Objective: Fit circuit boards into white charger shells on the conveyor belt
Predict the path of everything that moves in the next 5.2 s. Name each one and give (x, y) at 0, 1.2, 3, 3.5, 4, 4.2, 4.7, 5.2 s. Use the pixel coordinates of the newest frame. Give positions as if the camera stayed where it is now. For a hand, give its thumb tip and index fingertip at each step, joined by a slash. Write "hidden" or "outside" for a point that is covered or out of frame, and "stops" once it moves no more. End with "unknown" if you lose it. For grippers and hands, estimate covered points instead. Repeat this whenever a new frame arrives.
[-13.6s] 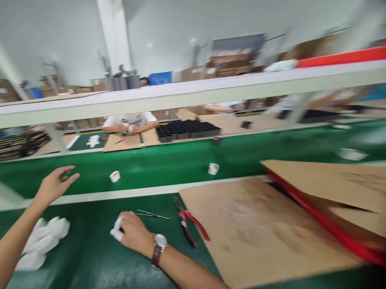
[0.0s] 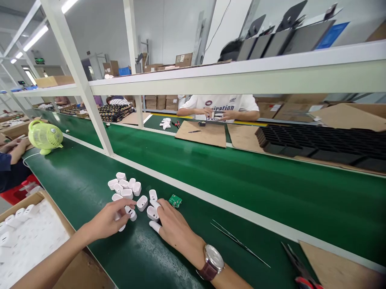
handful of white charger shells: (128, 214) (120, 214) hidden hidden hidden hidden hidden hidden
handful of white charger shells: (153, 207) (140, 203) hidden hidden hidden hidden hidden hidden
green circuit board: (175, 201) (175, 201) (177, 204) (187, 214) (198, 225) (193, 228) (197, 228) (190, 220)
white charger shell: hidden hidden hidden hidden (189, 216) (184, 215) (182, 216) (180, 216)
left hand: (129, 213)/(136, 204) (122, 228)/(123, 212) (136, 214)/(134, 202) (295, 280)/(325, 272) (180, 221)/(183, 210) (179, 222)/(185, 208) (180, 229)/(184, 203) (178, 223)/(183, 202)
right hand: (157, 220)/(155, 218) (132, 213)/(128, 210) (177, 210)/(172, 202) unknown

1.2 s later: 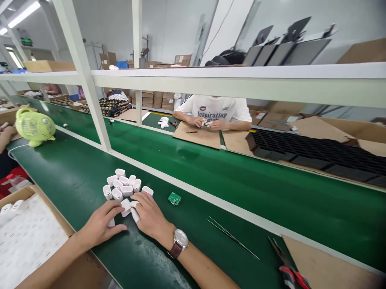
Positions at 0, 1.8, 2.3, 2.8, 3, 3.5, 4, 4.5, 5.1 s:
green circuit board: (174, 198) (176, 200) (185, 210) (195, 220) (190, 223) (196, 223) (191, 216) (189, 218) (190, 221)
white charger shell: hidden hidden hidden (190, 212) (186, 212) (183, 212) (182, 212) (181, 215) (184, 215)
left hand: (123, 225)/(124, 209) (137, 210)/(136, 199) (280, 266)/(303, 258) (180, 217)/(183, 206) (179, 218)/(185, 205) (179, 224)/(184, 199) (177, 218)/(184, 198) (179, 223)/(184, 201) (180, 224)/(187, 207)
right hand: (134, 209)/(129, 207) (177, 206)/(172, 198) unknown

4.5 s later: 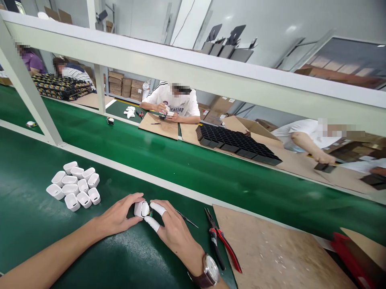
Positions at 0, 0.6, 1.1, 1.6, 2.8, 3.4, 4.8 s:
white charger shell: (139, 210) (141, 210) (139, 207) (143, 214) (145, 205) (146, 157) (146, 157)
metal tweezers: (186, 218) (186, 218) (186, 218) (186, 218) (186, 218) (186, 218) (201, 212)
left hand: (138, 216)/(143, 194) (139, 217)/(146, 200) (140, 217)/(144, 199) (137, 222)/(146, 195) (138, 202)/(140, 205) (129, 153)/(123, 151) (144, 208)/(144, 207)
right hand: (153, 215)/(148, 207) (153, 221)/(150, 214) (148, 220)/(145, 213) (147, 222)/(141, 218) (155, 206)/(150, 196) (155, 207)/(148, 199) (200, 224)/(193, 214)

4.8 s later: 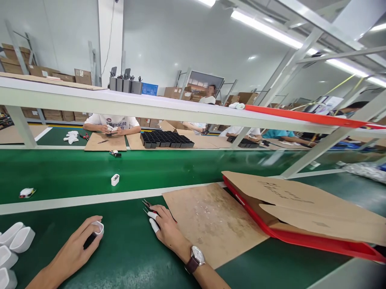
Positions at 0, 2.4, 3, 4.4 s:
white charger shell: (98, 229) (86, 226) (88, 226) (84, 241)
green circuit board: (27, 193) (75, 232) (91, 220) (51, 234)
metal tweezers: (151, 208) hidden (146, 219) (146, 219)
left hand: (98, 235)/(99, 234) (91, 240)/(92, 235) (90, 234)/(88, 236) (97, 246)/(93, 224)
right hand: (154, 218)/(146, 213) (103, 228)/(103, 213) (107, 231)/(99, 225) (98, 238)/(88, 230)

